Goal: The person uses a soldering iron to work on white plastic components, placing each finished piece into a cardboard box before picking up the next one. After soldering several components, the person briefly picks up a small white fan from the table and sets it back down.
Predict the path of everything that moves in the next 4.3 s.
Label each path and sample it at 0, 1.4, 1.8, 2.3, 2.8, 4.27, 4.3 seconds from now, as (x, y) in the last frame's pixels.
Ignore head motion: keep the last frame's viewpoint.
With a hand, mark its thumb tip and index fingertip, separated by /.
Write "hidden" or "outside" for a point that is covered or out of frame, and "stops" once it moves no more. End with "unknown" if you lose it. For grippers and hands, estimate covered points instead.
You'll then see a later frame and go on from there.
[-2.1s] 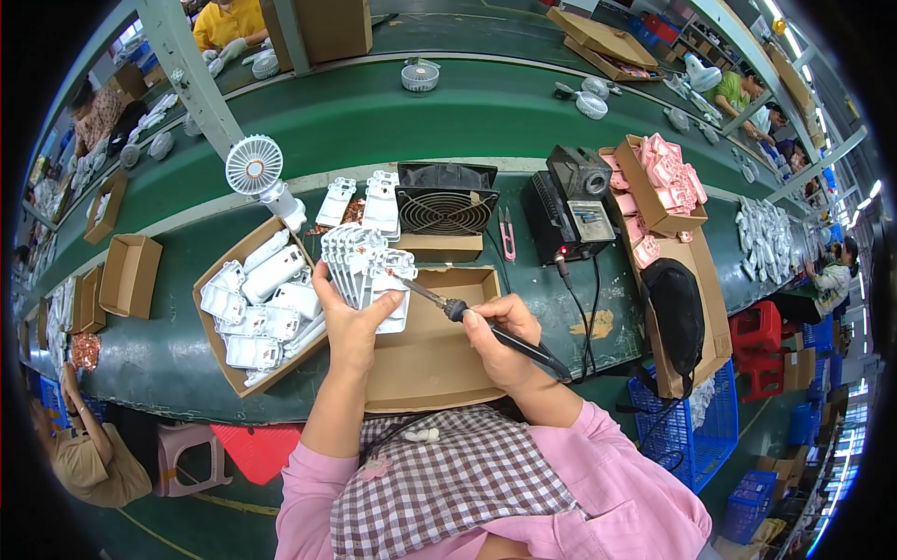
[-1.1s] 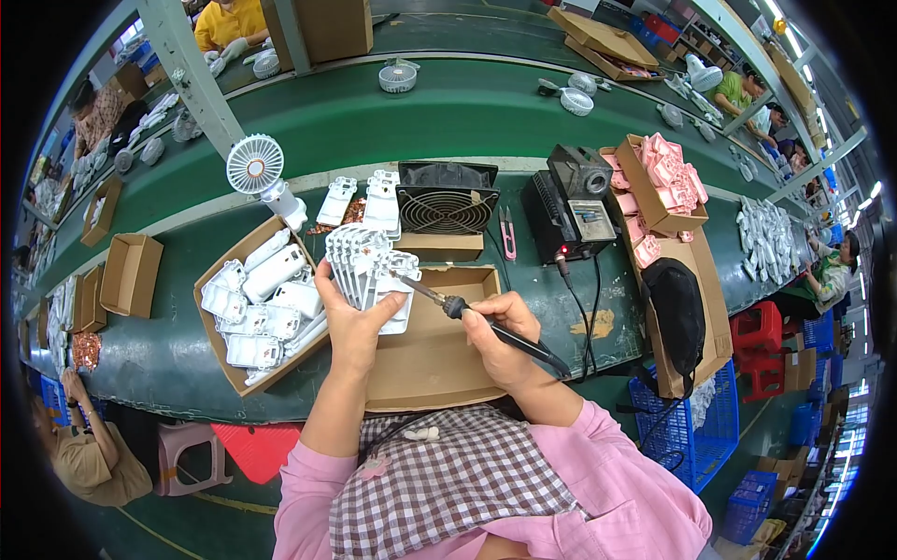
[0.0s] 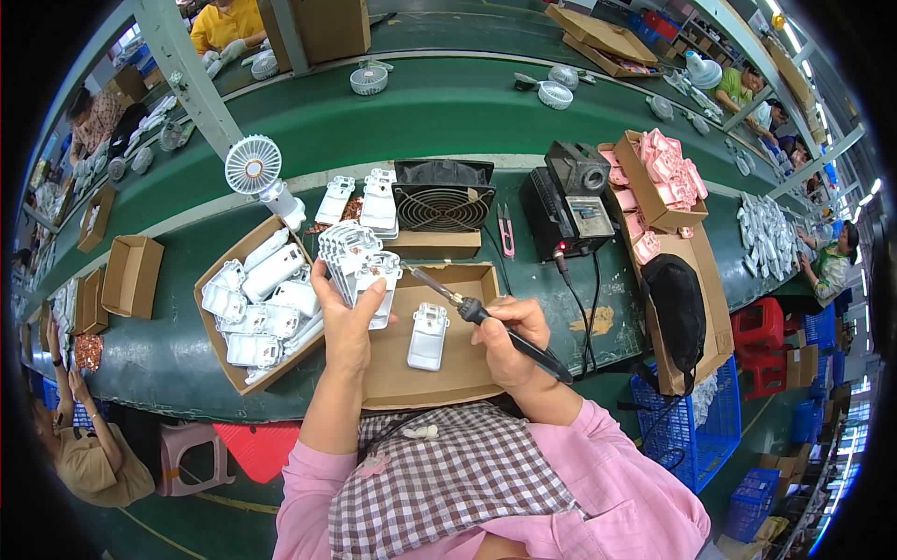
black soldering iron: (496, 325) (479, 327) (478, 326) (479, 326) (494, 325) (487, 329) (487, 329)
stack of white plastic casings: (357, 267) (365, 269) (366, 268) (366, 269) (366, 273) (376, 282) (376, 282)
white plastic casing: (377, 290) (382, 294) (382, 294) (382, 295) (384, 320) (450, 361) (450, 361)
left hand: (380, 283)/(328, 258) (380, 286)/(331, 256) (381, 285)/(332, 255) (379, 285)/(340, 255) (387, 315)/(382, 269) (397, 296)/(387, 275) (397, 295)/(387, 275)
right hand: (486, 324)/(494, 314) (453, 323)/(465, 312) (452, 322)/(462, 311) (450, 323)/(461, 310) (485, 327)/(495, 312) (469, 319)/(480, 317) (468, 319)/(480, 318)

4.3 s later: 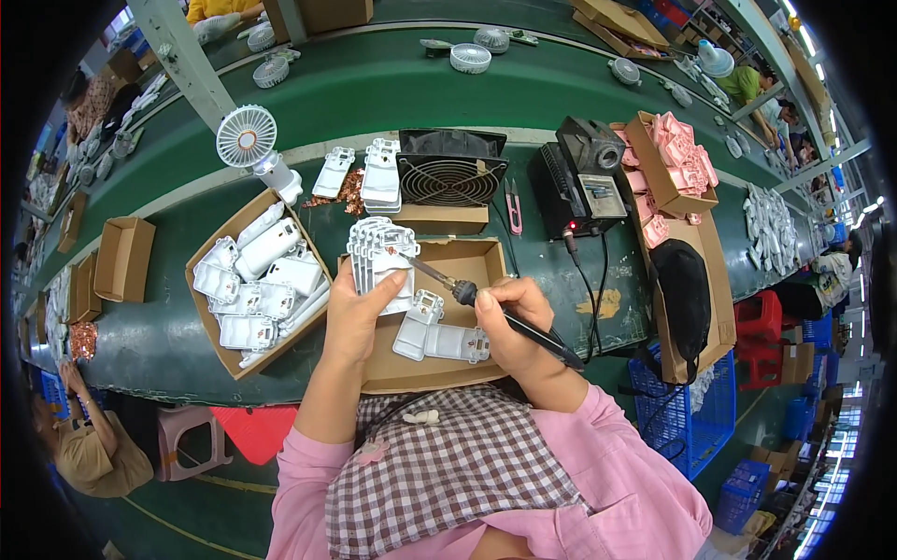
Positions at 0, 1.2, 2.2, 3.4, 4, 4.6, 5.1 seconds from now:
white plastic casing: (395, 274) (399, 276) (395, 280) (465, 323) stops

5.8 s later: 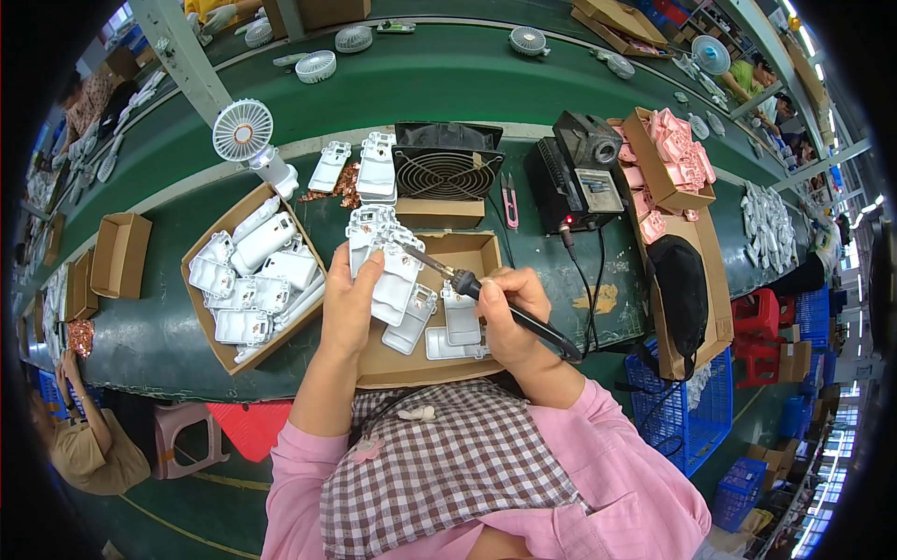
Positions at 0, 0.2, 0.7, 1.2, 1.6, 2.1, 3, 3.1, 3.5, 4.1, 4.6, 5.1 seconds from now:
stack of white plastic casings: (373, 245) (373, 245) (372, 248) (373, 248) (376, 250) (378, 252) (384, 260) stops
white plastic casing: (397, 284) (417, 301) (421, 318) (421, 318) (421, 318) (421, 318) hidden hidden hidden hidden hidden hidden
white plastic casing: hidden hidden (384, 274) (382, 274) (386, 276) (388, 277) (425, 321) stops
right hand: (482, 290)/(489, 290) (481, 290)/(488, 290) (460, 289)/(472, 291) (459, 289)/(471, 291) (465, 288)/(475, 289) (462, 287)/(472, 289) (478, 286)/(485, 288) (475, 287)/(483, 287) (464, 287)/(474, 288) stops

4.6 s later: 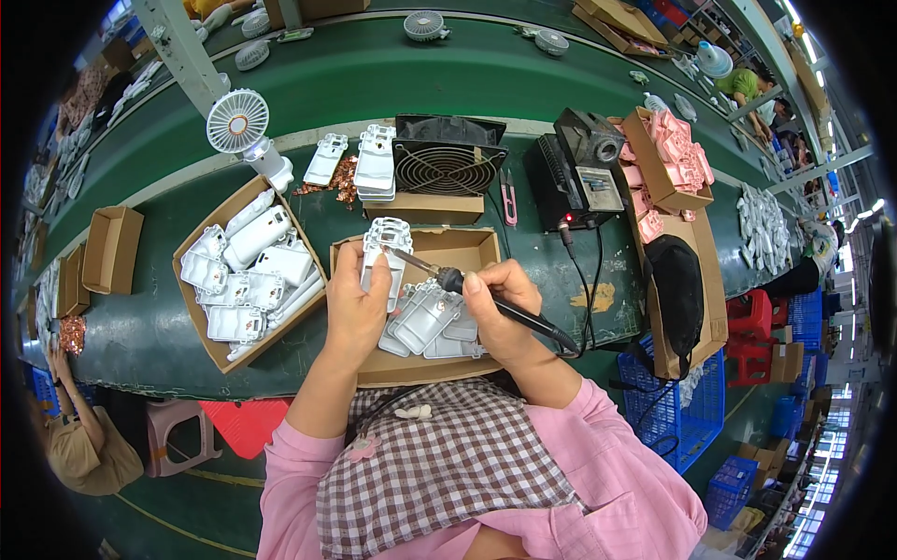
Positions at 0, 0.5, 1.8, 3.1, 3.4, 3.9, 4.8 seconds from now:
stack of white plastic casings: (384, 260) (385, 261) (373, 258) (381, 263) (381, 261) (371, 288) (371, 288)
white plastic casing: (384, 272) (384, 272) (406, 301) stops
left hand: (381, 257)/(382, 249) (382, 257)/(381, 251) (374, 252)/(381, 252) (382, 259)/(390, 254) (382, 258)/(390, 254) (310, 276)/(312, 250) (216, 298)/(212, 275)
right hand: (465, 284)/(474, 285) (461, 284)/(471, 285) (475, 278)/(482, 292) (475, 278)/(483, 290) (474, 276)/(481, 290) (502, 279)/(506, 290) (486, 274)/(493, 288)

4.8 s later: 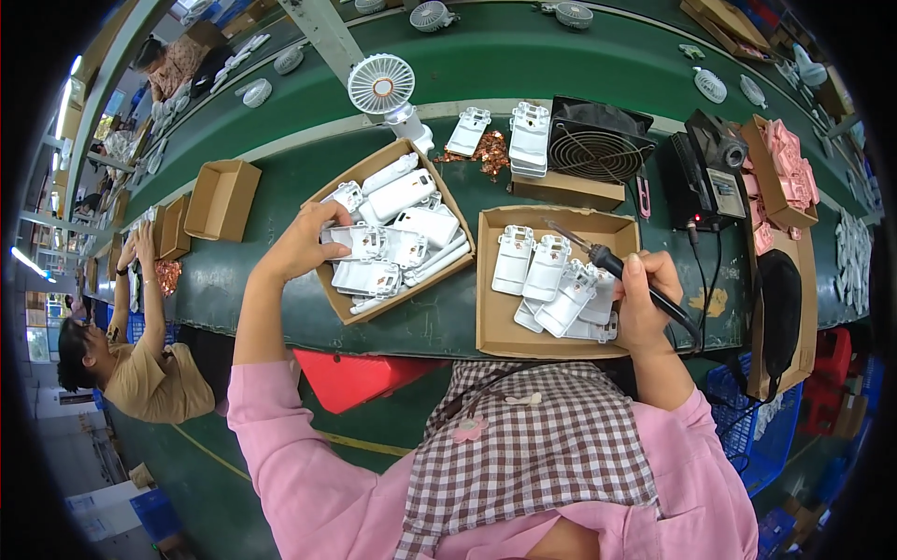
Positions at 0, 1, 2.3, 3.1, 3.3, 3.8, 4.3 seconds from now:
stack of white plastic casings: (364, 277) (364, 279) (364, 241) (318, 214) (376, 221) (519, 213) (520, 214)
left hand: (345, 252)/(342, 229) (356, 296)/(351, 264) (360, 271)/(356, 217) (337, 237)/(298, 195) (374, 251)/(378, 185) (547, 235)/(504, 192) (547, 234)/(509, 194)
right hand: (629, 260)/(632, 274) (625, 258)/(630, 274) (632, 258)/(636, 272) (635, 255)/(636, 272) (645, 255)/(644, 270) (643, 275)/(644, 277) (632, 270)/(635, 278)

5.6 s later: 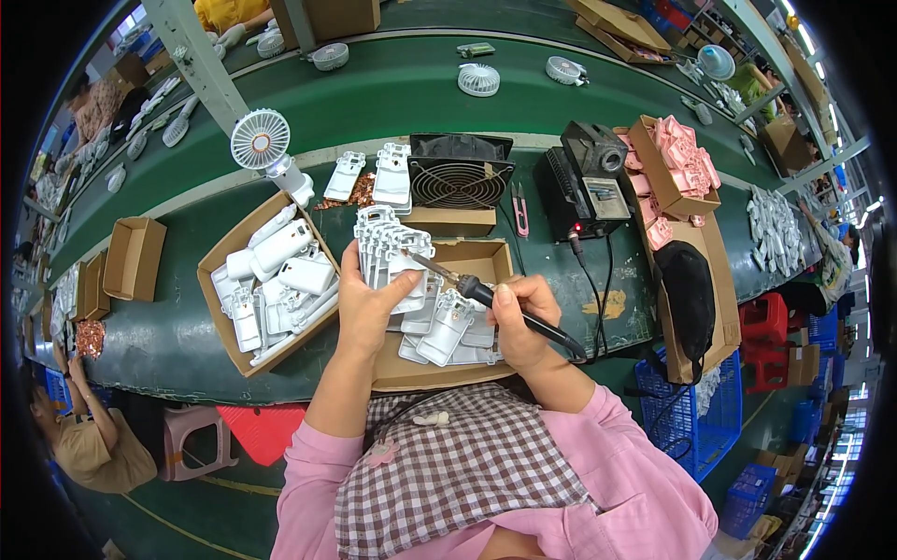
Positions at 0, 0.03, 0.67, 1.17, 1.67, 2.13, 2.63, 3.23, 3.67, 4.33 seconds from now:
white plastic casing: (409, 273) (409, 273) (412, 288) (447, 294) (439, 292) (439, 292) (439, 292) (439, 292) (439, 292) hidden
white plastic casing: hidden hidden hidden hidden (404, 279) (405, 279) (406, 280) (409, 281) (409, 281) (428, 305)
left hand: (416, 272)/(379, 237) (416, 272)/(379, 237) (422, 283)/(387, 234) (411, 269)/(376, 236) (398, 261)/(365, 237) (399, 262)/(360, 236) (399, 263)/(360, 237) (401, 266)/(364, 240) (402, 268)/(364, 240) (404, 270)/(373, 230)
right hand: (498, 291)/(504, 298) (498, 291)/(504, 298) (523, 303)/(520, 299) (530, 311)/(526, 294) (501, 299)/(507, 301) (497, 297)/(504, 302) (495, 296)/(502, 302) (497, 294)/(503, 299) (495, 293)/(501, 299) (518, 299)/(520, 302)

